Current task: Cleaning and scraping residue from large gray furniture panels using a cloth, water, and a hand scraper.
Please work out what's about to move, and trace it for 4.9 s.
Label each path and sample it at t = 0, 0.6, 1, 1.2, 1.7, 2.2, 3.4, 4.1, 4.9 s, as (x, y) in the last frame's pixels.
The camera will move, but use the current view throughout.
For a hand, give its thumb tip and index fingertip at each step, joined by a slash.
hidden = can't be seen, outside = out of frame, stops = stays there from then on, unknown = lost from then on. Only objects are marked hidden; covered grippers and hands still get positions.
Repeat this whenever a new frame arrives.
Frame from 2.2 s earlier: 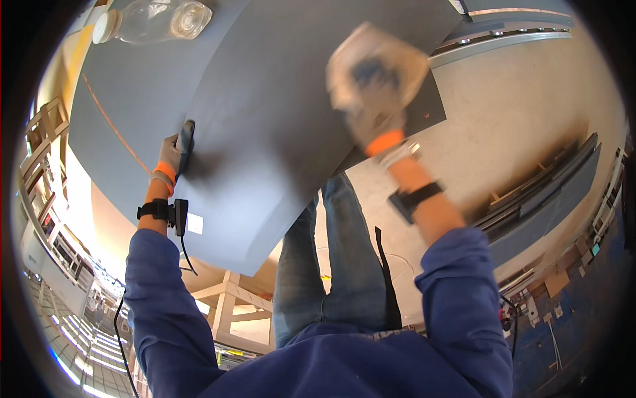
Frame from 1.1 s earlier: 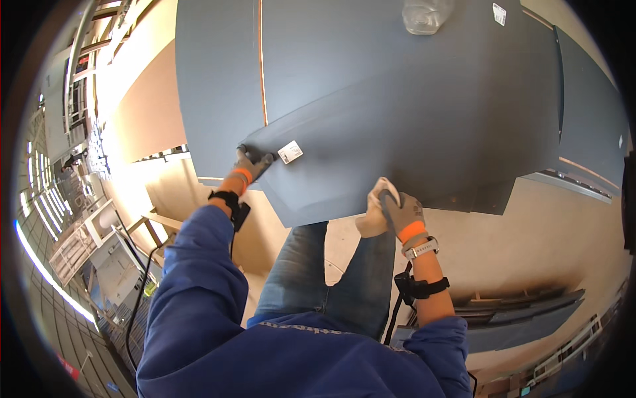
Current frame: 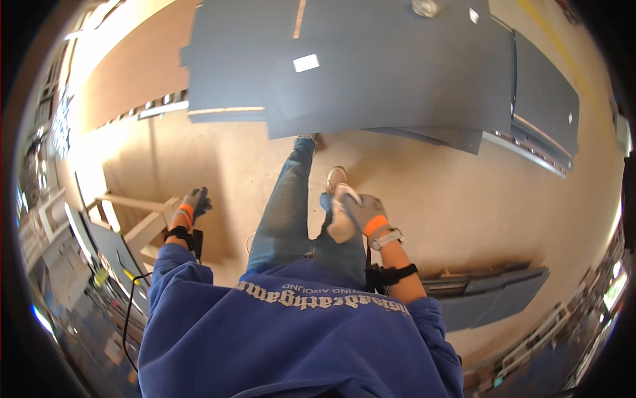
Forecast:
beige cleaning cloth: (342, 214) (323, 204) (230, 216) (217, 244) (237, 253) (280, 247) (303, 238) (328, 232) (351, 224)
yellow-handled scraper: hidden (124, 269) (124, 269) (127, 268) (112, 275) (182, 192) (292, 127) (348, 118) (374, 110)
left hand: (204, 189)/(205, 193) (175, 275)/(175, 279) (141, 281)/(142, 284) (138, 267)/(137, 272) (125, 272)/(126, 273) (176, 211)/(172, 193) (268, 143)/(272, 124) (322, 129)/(319, 117) (345, 124)/(347, 108)
right hand: (344, 197)/(351, 205) (313, 182)/(318, 180) (211, 204)/(228, 200) (200, 233)/(214, 225) (225, 241)/(245, 239) (286, 241)/(293, 243) (319, 234)/(314, 236) (347, 228)/(335, 230) (369, 222)/(359, 222)

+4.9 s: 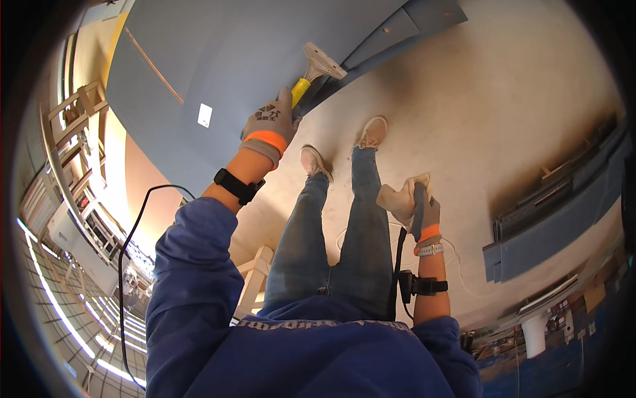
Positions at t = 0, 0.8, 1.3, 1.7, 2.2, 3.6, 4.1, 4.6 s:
beige cleaning cloth: (401, 200) (419, 200) (423, 194) (423, 160) (488, 135) (315, 181) (338, 84) (340, 100)
yellow-handled scraper: (310, 75) (350, 32) (356, 44) (391, 11) outside (217, 144) (201, 169) (193, 160)
left hand: (296, 116)/(284, 100) (321, 78)/(308, 64) (331, 85)/(318, 67) (368, 54)/(353, 37) outside (236, 179)/(232, 171) (211, 196)/(207, 189) (203, 180)/(201, 181)
right hand: (419, 187)/(411, 191) (441, 188)/(426, 194) (445, 182)/(428, 189) (449, 149)/(431, 159) (513, 123)/(489, 134) (319, 157)/(315, 151) (328, 59)/(351, 71) (325, 81)/(347, 83)

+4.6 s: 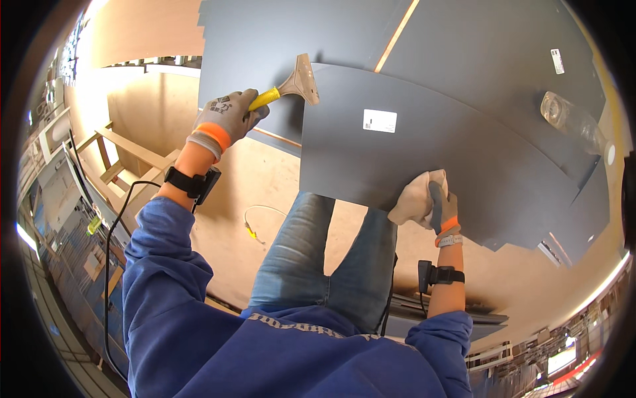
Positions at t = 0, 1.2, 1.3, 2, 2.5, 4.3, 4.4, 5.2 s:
beige cleaning cloth: (416, 198) (403, 191) (402, 191) (399, 187) (398, 187) (468, 212) stops
yellow-handled scraper: (285, 89) (363, 86) (364, 86) (359, 83) (385, 87) (512, 134) (513, 135) (533, 150)
left hand: (259, 108)/(250, 102) (325, 101)/(316, 84) (328, 100)/(319, 83) (328, 96)/(314, 80) (351, 97)/(343, 79) (498, 138)/(492, 122) (499, 138)/(493, 122) (524, 151)/(521, 138)
right hand: (430, 186)/(429, 192) (421, 177)/(418, 185) (421, 177)/(418, 185) (417, 172)/(412, 185) (413, 172)/(407, 184) (484, 204)/(471, 214) (484, 203)/(471, 213) (481, 202)/(466, 212)

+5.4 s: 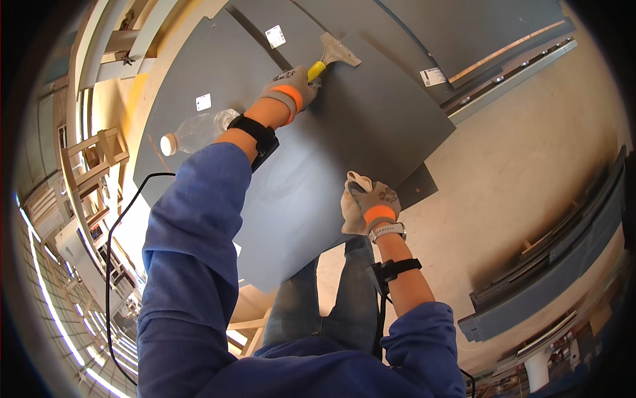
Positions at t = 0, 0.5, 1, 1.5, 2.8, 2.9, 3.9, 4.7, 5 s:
beige cleaning cloth: (354, 202) (354, 205) (359, 202) (365, 207) (499, 180) (501, 178) (502, 173) (506, 168) (510, 162)
yellow-handled scraper: (327, 60) (322, 31) (323, 123) (334, 136) (468, 166) (467, 164) (396, 78) (353, 50) (337, 40)
left hand: (317, 86)/(302, 85) (322, 61)/(306, 64) (314, 158)/(304, 149) (330, 173)/(316, 164) (494, 191)/(469, 190) (494, 188)/(469, 187) (435, 97)/(424, 111) (390, 59)/(382, 72) (368, 73)/(349, 82)
right hand: (350, 185)/(367, 196) (351, 195)/(363, 200) (355, 185)/(373, 193) (362, 191)/(382, 196) (495, 157)/(497, 170) (498, 157)/(499, 170) (502, 152)/(501, 158) (507, 143)/(503, 154) (512, 136)/(506, 144)

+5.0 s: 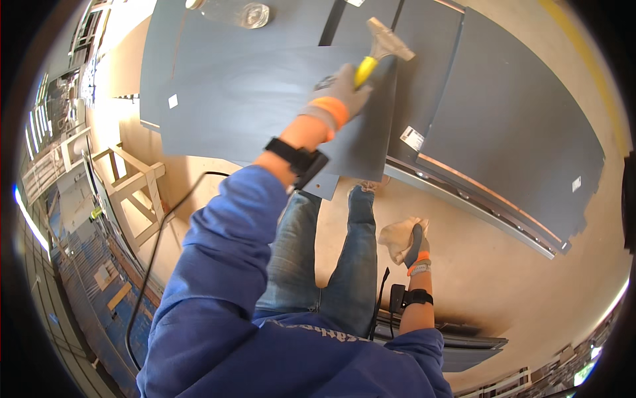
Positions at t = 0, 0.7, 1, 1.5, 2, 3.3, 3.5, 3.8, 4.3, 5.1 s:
beige cleaning cloth: (399, 238) (362, 225) (354, 227) (368, 229) (346, 55) (330, 51) (423, 69) (428, 68) (310, 57) (300, 51)
yellow-handled scraper: (378, 53) (299, 65) (303, 65) (303, 70) (238, 99) (237, 99) (240, 98) (240, 99) (254, 92) (183, 124)
left hand: (367, 87)/(353, 80) (276, 75)/(272, 65) (278, 76)/(274, 66) (274, 84)/(270, 72) (243, 120)/(237, 115) (241, 117)/(234, 117) (244, 116)/(236, 114) (244, 118)/(235, 115) (252, 115)/(247, 116) (189, 133)/(190, 135)
right hand: (418, 225)/(409, 226) (379, 210)/(376, 220) (371, 212)/(368, 222) (388, 218)/(375, 228) (316, 71)/(331, 46) (310, 73)/(314, 50) (424, 74)/(427, 80) (427, 60)/(428, 71) (285, 81)/(296, 53) (287, 64)/(299, 55)

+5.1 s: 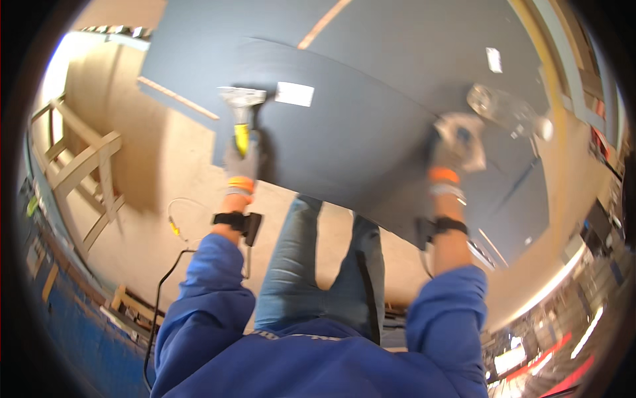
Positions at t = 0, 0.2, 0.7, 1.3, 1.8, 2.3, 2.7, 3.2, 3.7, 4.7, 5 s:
beige cleaning cloth: (463, 139) (469, 149) (396, 91) (285, 42) (312, 226) (313, 202) (312, 196) (310, 206) (317, 244) (276, 176) (270, 163)
yellow-handled scraper: (241, 116) (251, 115) (247, 109) (191, 139) (190, 96) (223, 106) (264, 69) (240, 99) (190, 131) (212, 152) (180, 181)
long gray panel with white label: (363, 144) (363, 144) (363, 144) (363, 144) (363, 144) (359, 146) (359, 141) (353, 145) (358, 191) (376, 124) (345, 115)
left hand: (256, 138)/(250, 139) (264, 139)/(255, 142) (262, 132)/(248, 140) (199, 156)/(200, 163) (192, 122)/(187, 117) (220, 133)/(214, 121) (241, 83)/(234, 68) (222, 119)/(218, 98) (176, 162)/(168, 138) (189, 184)/(182, 157) (177, 209)/(171, 183)
right hand: (445, 140)/(451, 133) (449, 144)/(461, 135) (367, 109)/(383, 82) (252, 62)/(266, 34) (330, 209)/(319, 208) (339, 192)/(324, 184) (335, 187)/(326, 184) (333, 196)/(327, 193) (330, 237)/(332, 230) (300, 168)/(295, 169) (309, 156)/(293, 143)

